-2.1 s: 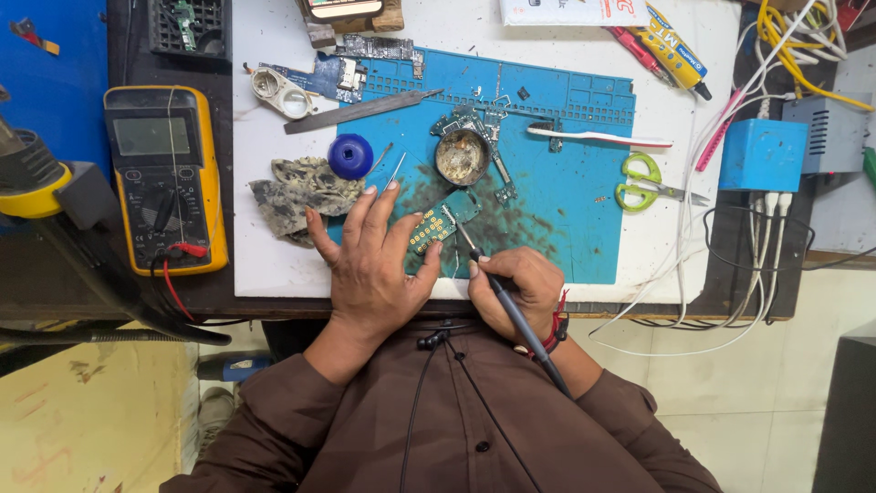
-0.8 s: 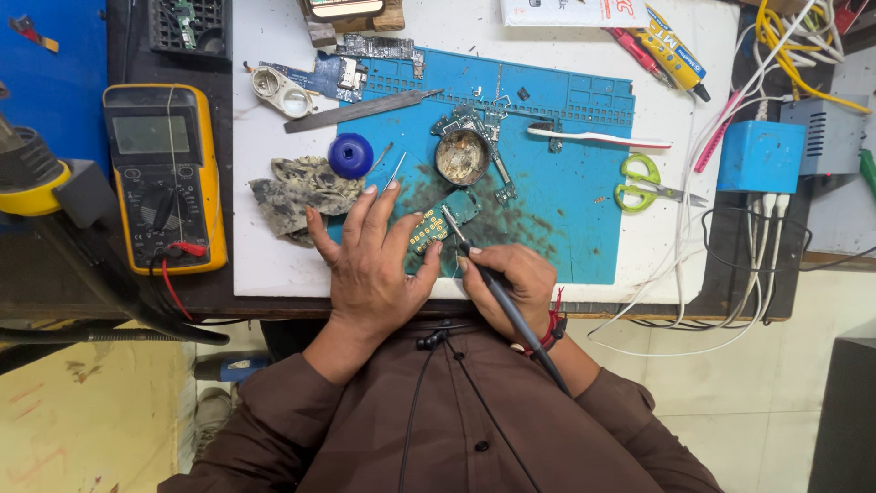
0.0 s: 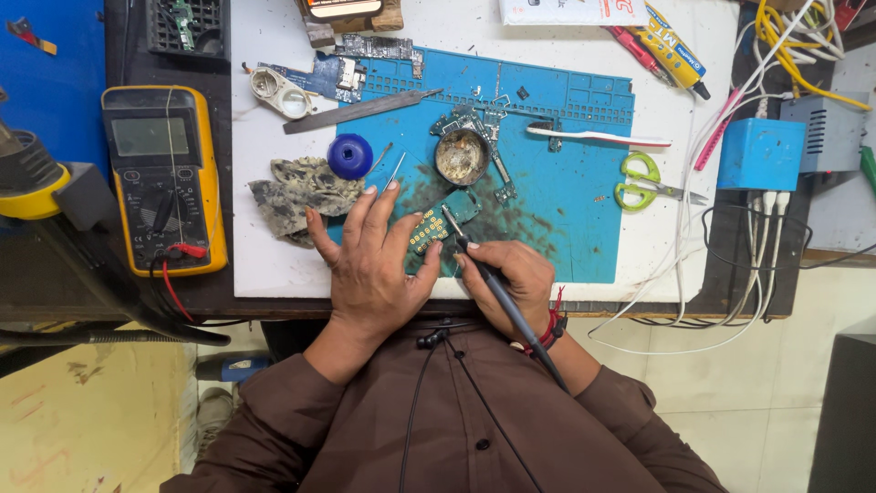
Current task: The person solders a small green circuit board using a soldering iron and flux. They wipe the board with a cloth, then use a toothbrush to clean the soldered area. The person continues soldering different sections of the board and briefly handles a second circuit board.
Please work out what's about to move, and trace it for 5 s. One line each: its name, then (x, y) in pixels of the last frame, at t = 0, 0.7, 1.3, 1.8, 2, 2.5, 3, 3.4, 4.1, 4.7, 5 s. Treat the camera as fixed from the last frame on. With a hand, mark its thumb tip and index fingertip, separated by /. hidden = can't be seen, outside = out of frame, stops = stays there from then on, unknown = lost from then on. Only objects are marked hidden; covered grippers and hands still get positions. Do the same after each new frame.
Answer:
grey-handled soldering iron: (497, 292) (496, 291) (510, 292) (582, 318) (595, 310) (530, 215) outside outside outside stops
small green keypad circuit board: (442, 220) (440, 219) (439, 218) (438, 206) (438, 205) (435, 198) (438, 213) (438, 213) (438, 213) (438, 213) (443, 218)
red and white toothbrush: (598, 136) (598, 136) (598, 136) (598, 136) (598, 136) (598, 136) (598, 136) (598, 136) (598, 136) (622, 122) (607, 134)
left hand: (439, 246)/(416, 220) (439, 245)/(415, 219) (437, 246)/(413, 218) (434, 238)/(413, 205) (434, 241)/(416, 205) (439, 243)/(436, 210) (295, 290)/(277, 252) (296, 303)/(212, 278) (462, 437)/(484, 363) (419, 251)/(400, 209) (447, 240)/(423, 193)
right hand: (461, 260)/(473, 249) (459, 259)/(471, 248) (474, 252)/(488, 243) (524, 263)/(533, 261) (532, 261)/(540, 264) (457, 174)/(473, 151) outside outside (556, 182)/(567, 167) (590, 138)/(608, 99) (590, 137)/(598, 127)

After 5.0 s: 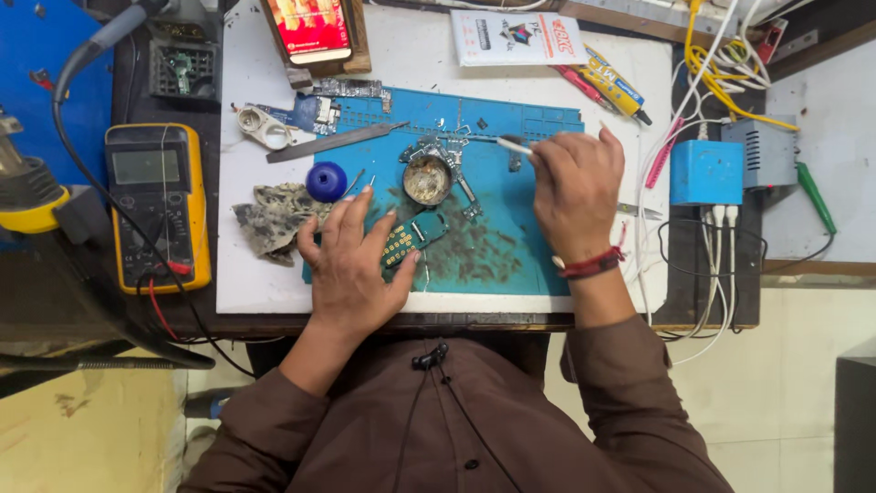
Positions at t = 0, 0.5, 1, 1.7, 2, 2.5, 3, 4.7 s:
small green keypad circuit board: (411, 238) (407, 234) (411, 228) (411, 228) (413, 228) (418, 237) (409, 261) (409, 261)
red and white toothbrush: (545, 159) (462, 248) (486, 262) (518, 219) (536, 202) stops
left hand: (414, 257)/(390, 216) (412, 249)/(395, 222) (420, 260)/(392, 217) (108, 321)/(75, 316) (74, 284)/(55, 288) (101, 268)/(73, 264) (118, 256)/(86, 245) (32, 282)/(18, 287)
right hand: (530, 162)/(534, 154) (452, 251)/(437, 235) (473, 266)/(466, 258) (502, 231)/(507, 216) (449, 248)/(437, 214) (442, 264)/(432, 236) (574, 188)/(580, 170) (460, 247)/(464, 237)

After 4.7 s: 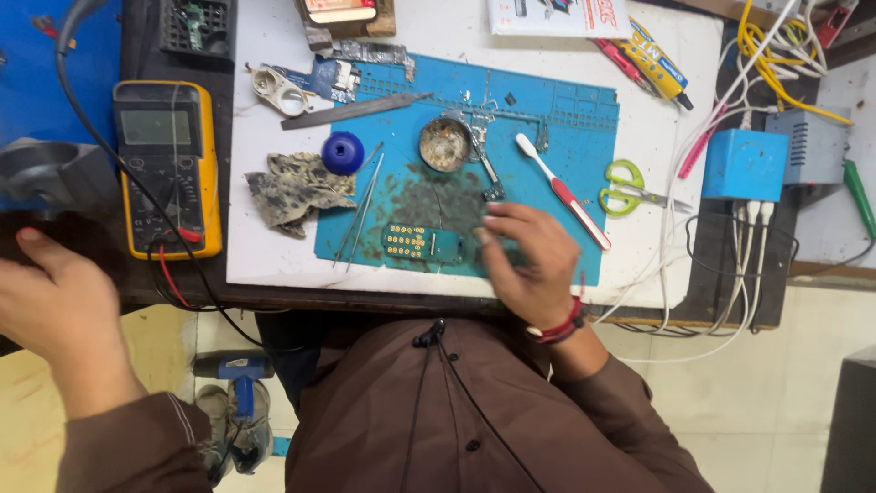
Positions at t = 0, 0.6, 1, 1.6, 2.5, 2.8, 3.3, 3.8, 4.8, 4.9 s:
metal tweezers: (359, 214) (359, 214) (357, 213) (513, 187) (501, 250) stops
left hand: (38, 245)/(23, 249) (51, 257)/(32, 246) (69, 273)/(14, 237) (411, 278)/(399, 233) (431, 248)/(419, 191) (428, 248)/(417, 196) (428, 248)/(418, 205) (428, 247)/(415, 209) stops
right hand: (485, 233)/(492, 223) (371, 227)/(338, 192) (376, 208)/(358, 192) (536, 197)/(541, 189) (471, 242)/(475, 230) (470, 245)/(475, 237) (469, 248)/(472, 242) (472, 247)/(475, 238) stops

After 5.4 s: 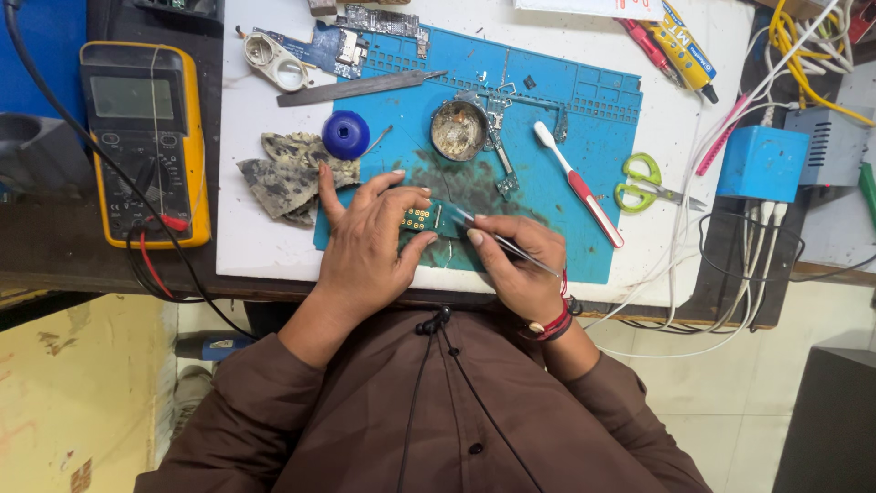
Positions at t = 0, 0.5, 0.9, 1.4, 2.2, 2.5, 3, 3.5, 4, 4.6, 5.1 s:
metal tweezers: (509, 245) (507, 249) (591, 207) (677, 130) stops
dirty grey cloth: (276, 190) (276, 190) (276, 190) (277, 180) (428, 260) (464, 275) (485, 288) (436, 210) (449, 208) (488, 246) (503, 234)
left hand: (434, 235)/(420, 202) (434, 235)/(420, 202) (415, 235)/(391, 195) (280, 193)/(269, 181) (399, 230)/(404, 235) (450, 287)/(447, 278) (462, 283)/(450, 270) (415, 232)/(405, 180) (419, 230)/(403, 189) (418, 229)/(405, 186) (425, 228)/(410, 185)
right hand: (477, 233)/(481, 221) (474, 242)/(479, 236) (575, 192)/(597, 165) (431, 253)/(434, 207) (457, 255)/(447, 245) (459, 311)/(454, 245) (501, 256)/(491, 258) (434, 240)/(429, 204) (448, 241)/(443, 204) (481, 254)/(479, 251) (498, 212)/(490, 216)

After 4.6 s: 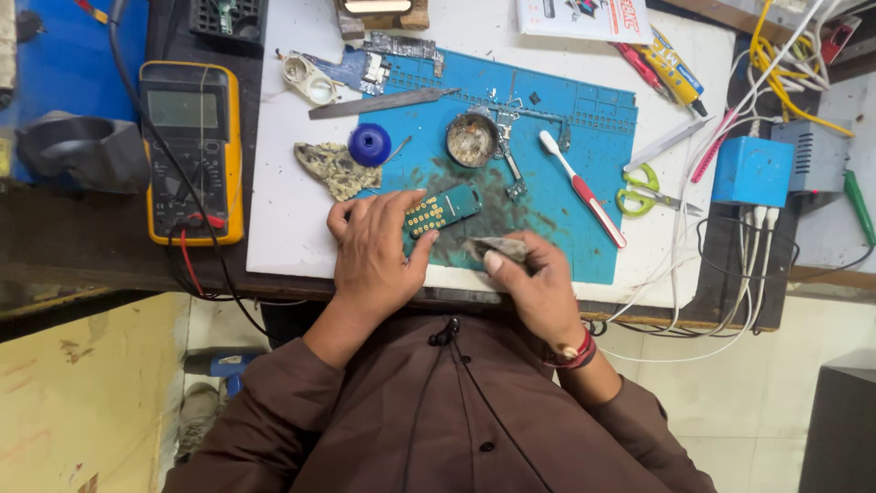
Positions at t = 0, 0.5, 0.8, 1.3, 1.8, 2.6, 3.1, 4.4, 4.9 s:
dirty grey cloth: (497, 251) (510, 237) (446, 204) (448, 200) (466, 212) (451, 214) (449, 203) (483, 215) (458, 220)
right hand: (490, 259)/(488, 256) (505, 218)/(498, 223) (451, 234)/(444, 206) (454, 226)/(444, 198) (461, 226)/(461, 211) (456, 227)/(449, 214) (461, 233)/(450, 211) (477, 233)/(481, 221) (452, 213)/(455, 206)

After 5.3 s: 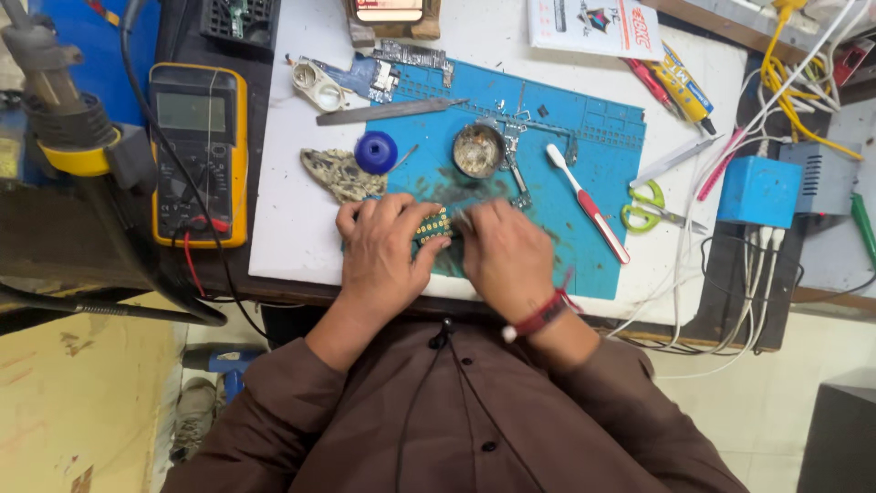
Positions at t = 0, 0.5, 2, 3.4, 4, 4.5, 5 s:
grey-handled soldering iron: hidden hidden hidden hidden outside outside (281, 46)
dirty grey cloth: (461, 218) (450, 192) (655, 129) stops
small bottle with round blue cap: (376, 152) (376, 152) (376, 152) (379, 152) (380, 233) (364, 240) (387, 252)
left hand: (443, 241)/(434, 206) (441, 242)/(433, 211) (440, 242)/(432, 201) (396, 173)/(362, 133) (399, 239)/(374, 203) (386, 241)/(361, 212) (403, 255)/(396, 215)
right hand: (457, 215)/(459, 209) (455, 211)/(457, 203) (594, 211)/(612, 196) (507, 236)/(528, 253) (397, 176)/(406, 128) outside outside/(243, 2)

